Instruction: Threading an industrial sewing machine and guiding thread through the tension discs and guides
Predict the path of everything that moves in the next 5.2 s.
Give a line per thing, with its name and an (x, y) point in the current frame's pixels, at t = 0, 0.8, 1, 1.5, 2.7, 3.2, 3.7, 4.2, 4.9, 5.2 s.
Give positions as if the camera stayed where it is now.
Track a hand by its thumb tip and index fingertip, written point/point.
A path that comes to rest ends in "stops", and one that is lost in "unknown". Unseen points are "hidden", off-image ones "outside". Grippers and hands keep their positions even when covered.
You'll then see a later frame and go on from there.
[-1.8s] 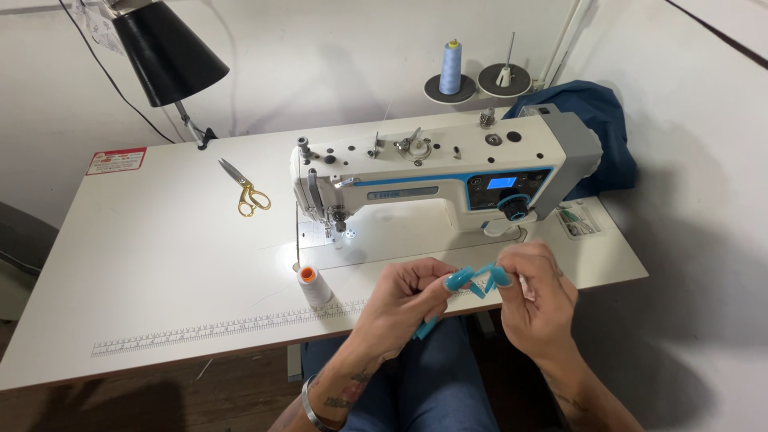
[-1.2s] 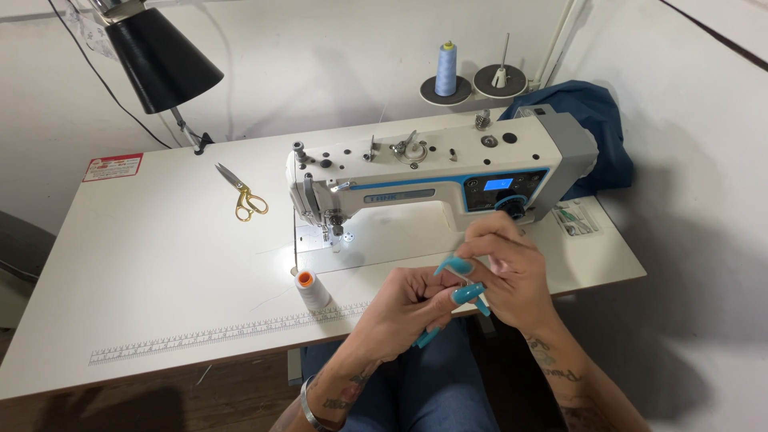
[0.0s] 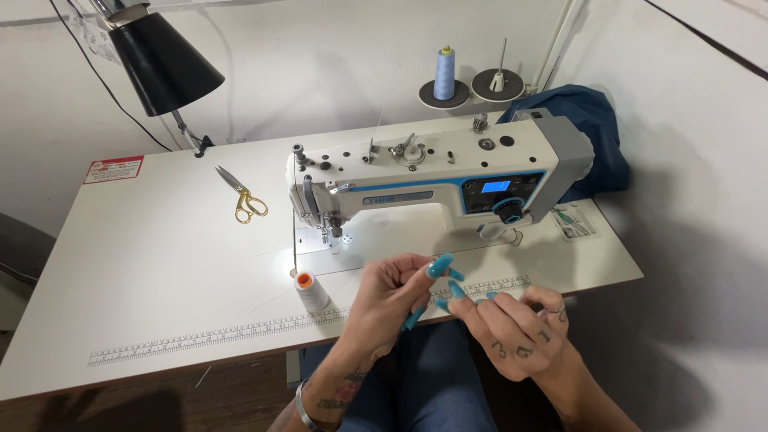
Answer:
white thread cone with orange core: (311, 292) (311, 292) (311, 292) (311, 292) (311, 292) (311, 292) (311, 292) (290, 298) (216, 379) (234, 407)
small metal bobbin: (431, 266) (450, 280) (451, 285) (435, 273) (437, 213) (411, 144) (412, 147) stops
left hand: (440, 264)/(451, 277) (454, 285)/(468, 294) (457, 290)/(472, 298) (435, 280)/(447, 286) (405, 227)/(407, 243) (317, 272)/(304, 246) (315, 282)/(285, 252) (305, 292)/(293, 291) (245, 352)/(220, 353) (261, 378)/(231, 380)
right hand: (454, 301)/(467, 300) (480, 265)/(482, 256) (477, 268)/(478, 257) (462, 260)/(464, 258) (430, 223)/(428, 205) (417, 150)/(403, 130) (417, 157)/(405, 135) (435, 124)/(430, 114) (348, 295)/(348, 301) (332, 309)/(314, 320)

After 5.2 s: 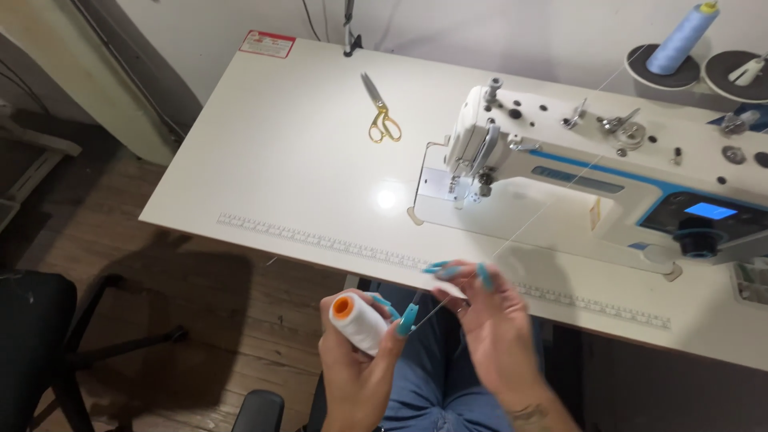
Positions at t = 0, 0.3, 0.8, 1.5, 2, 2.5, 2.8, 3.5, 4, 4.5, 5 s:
white thread cone with orange core: (361, 325) (363, 327) (426, 400) outside (464, 404) (436, 393) (443, 390) outside outside (560, 427) (519, 416)
left hand: (402, 315)/(373, 303) (383, 316)/(365, 309) (477, 404)/(441, 370) outside outside/(488, 390) (496, 418)/(461, 374) (496, 424)/(463, 379) outside outside outside/(602, 423) (547, 380)/(549, 358)
right hand: (485, 276)/(457, 277) (516, 271)/(434, 274) (334, 333)/(322, 336) (663, 159)/(702, 109) (628, 138)/(654, 134) (692, 115)/(699, 99) (636, 165)/(641, 128) outside outside/(566, 421) (658, 303)/(656, 310) (648, 294)/(648, 293)

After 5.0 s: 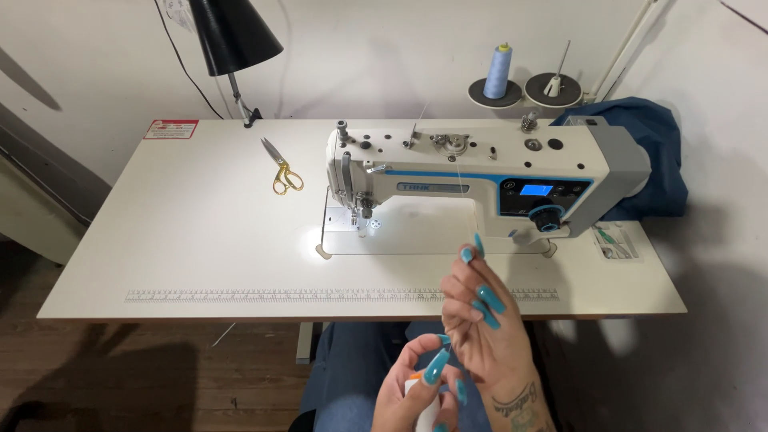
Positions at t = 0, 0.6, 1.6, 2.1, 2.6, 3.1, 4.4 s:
white thread cone with orange core: (424, 406) (427, 361) (428, 335) (438, 340) (437, 341) (446, 342) (447, 352)
left hand: (433, 361)/(440, 343) (427, 340)/(441, 328) (440, 315)/(447, 306) (451, 326)/(464, 317) (452, 330)/(465, 322) (462, 333)/(477, 326) (462, 345)/(478, 334)
right hand: (474, 259)/(470, 256) (471, 218)/(471, 217) (471, 203)/(471, 205) (475, 167)/(469, 165) (464, 166)/(451, 164) (468, 176)/(459, 175) (468, 177)/(466, 176)

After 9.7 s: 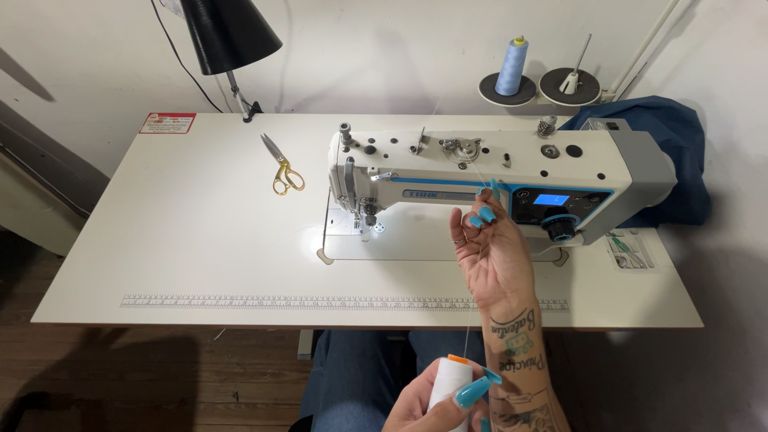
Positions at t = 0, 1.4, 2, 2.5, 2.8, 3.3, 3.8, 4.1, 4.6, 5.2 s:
white thread cone with orange core: (451, 391) (452, 391) (450, 391) (449, 392) (449, 392) (465, 426) outside outside outside outside
left hand: (468, 388)/(485, 374) (472, 386)/(488, 373) (470, 387)/(486, 374) (468, 388)/(484, 375) (469, 388)/(485, 376) (488, 424)/(502, 407) outside outside outside outside
right hand: (486, 195)/(487, 197) (486, 194)/(488, 194) (490, 194)/(491, 192) (492, 194)/(492, 192) (491, 195)/(493, 193) (503, 206)/(503, 206) (500, 226)/(502, 225) (502, 230)/(504, 226) (516, 254)/(514, 250) (531, 278)/(528, 277)

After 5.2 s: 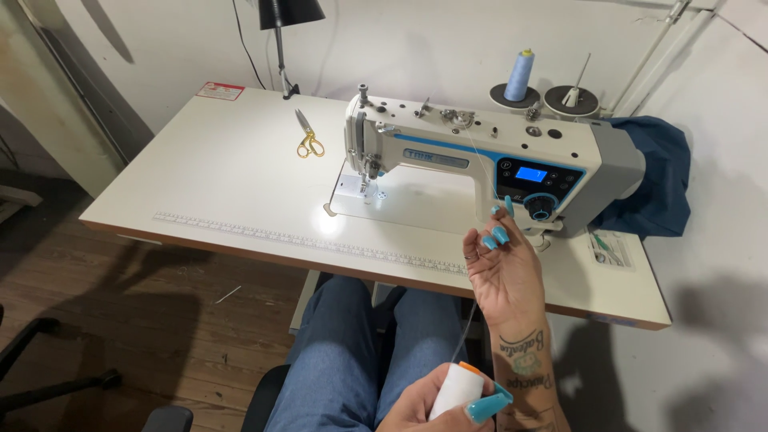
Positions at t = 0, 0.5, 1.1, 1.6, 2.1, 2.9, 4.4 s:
white thread cone with orange core: (456, 395) (465, 409) stops
left hand: (477, 402)/(492, 386) (486, 417)/(498, 399) (488, 408)/(504, 393) (491, 410)/(504, 396) (492, 413)/(504, 397) stops

